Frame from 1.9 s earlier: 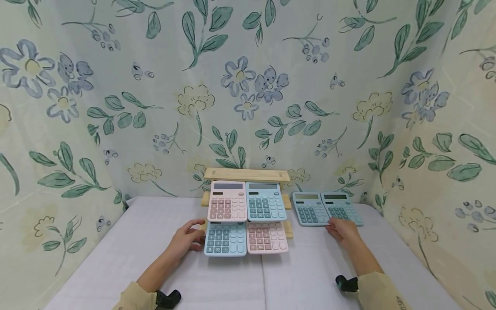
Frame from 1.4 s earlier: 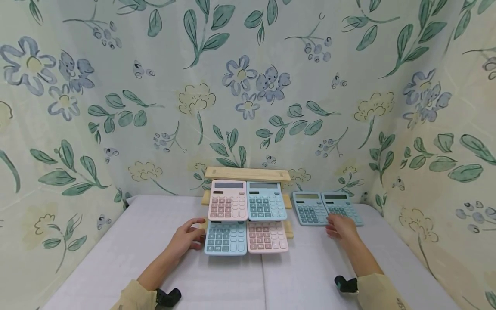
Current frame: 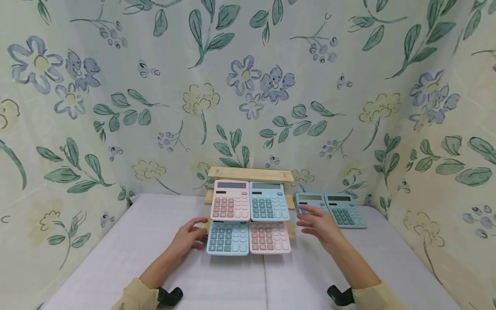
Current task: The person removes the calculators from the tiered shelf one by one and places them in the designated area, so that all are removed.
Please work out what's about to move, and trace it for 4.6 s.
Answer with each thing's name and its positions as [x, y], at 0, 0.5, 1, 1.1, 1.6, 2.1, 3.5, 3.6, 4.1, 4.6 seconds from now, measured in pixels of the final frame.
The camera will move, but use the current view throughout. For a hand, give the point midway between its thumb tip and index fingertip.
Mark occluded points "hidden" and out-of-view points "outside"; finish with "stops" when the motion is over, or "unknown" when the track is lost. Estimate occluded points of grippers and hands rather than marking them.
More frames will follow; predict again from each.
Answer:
light blue calculator: [268, 200] [268, 200] [268, 200] [268, 200] [268, 200] [269, 200] [272, 203] [272, 203] [275, 204] [280, 205]
right hand: [304, 211] [296, 210] [291, 211] [289, 211] [287, 212] [287, 213] [292, 214] [293, 214] [296, 216] [302, 216]

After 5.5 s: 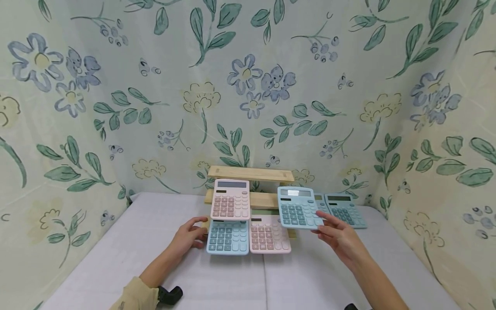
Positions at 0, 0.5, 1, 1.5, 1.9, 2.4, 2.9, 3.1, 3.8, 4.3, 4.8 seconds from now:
light blue calculator: [298, 207] [307, 208] [317, 211] [327, 215] [337, 216] [346, 222] [351, 227] [354, 229] [364, 236] [368, 241] [368, 238]
right hand: [321, 219] [330, 220] [340, 222] [351, 227] [361, 231] [370, 237] [377, 242] [380, 244] [391, 250] [398, 254] [397, 251]

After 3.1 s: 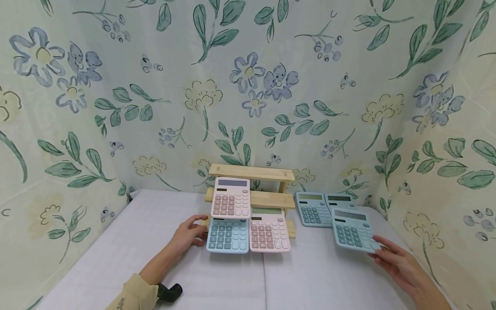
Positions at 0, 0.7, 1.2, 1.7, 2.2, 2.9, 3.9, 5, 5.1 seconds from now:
light blue calculator: [354, 229] [364, 236] [368, 241] [368, 239] stops
right hand: [380, 245] [390, 251] [397, 255] [396, 252] [393, 251] [393, 250] [393, 252] [391, 237] [388, 235]

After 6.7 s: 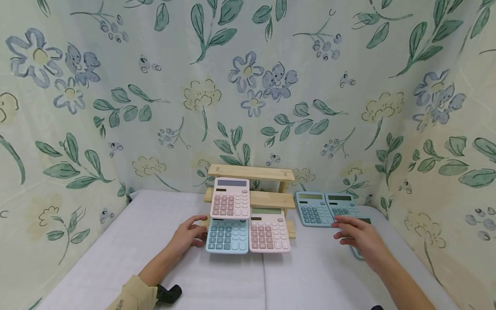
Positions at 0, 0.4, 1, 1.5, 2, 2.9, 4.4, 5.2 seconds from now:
right hand: [340, 221] [328, 219] [309, 216] [297, 214] [282, 211] [260, 209] [249, 209] [247, 210]

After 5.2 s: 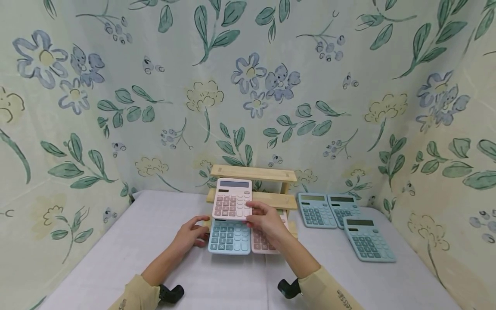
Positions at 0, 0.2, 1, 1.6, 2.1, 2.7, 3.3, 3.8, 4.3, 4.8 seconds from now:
pink calculator: [233, 199] [234, 199] [236, 201] [245, 200] [253, 201] [265, 203] [276, 205] [286, 207] [294, 209] [300, 211]
right hand: [250, 211] [250, 211] [254, 211] [264, 212] [273, 214] [285, 216] [296, 218] [307, 220] [315, 222] [322, 224]

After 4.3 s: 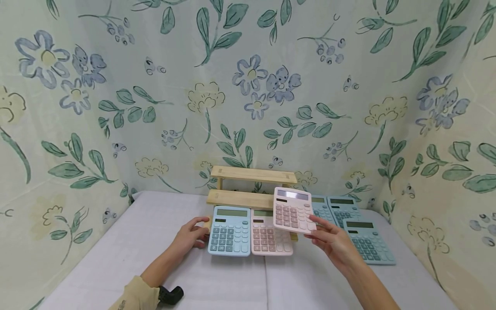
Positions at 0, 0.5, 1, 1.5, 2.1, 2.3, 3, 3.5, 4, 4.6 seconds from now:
pink calculator: [294, 210] [300, 213] [310, 214] [317, 217] [329, 222] [331, 224] [335, 232] [334, 236] [332, 242] [331, 242]
right hand: [315, 224] [322, 226] [331, 228] [339, 231] [350, 237] [353, 239] [357, 246] [356, 250] [356, 254] [357, 254]

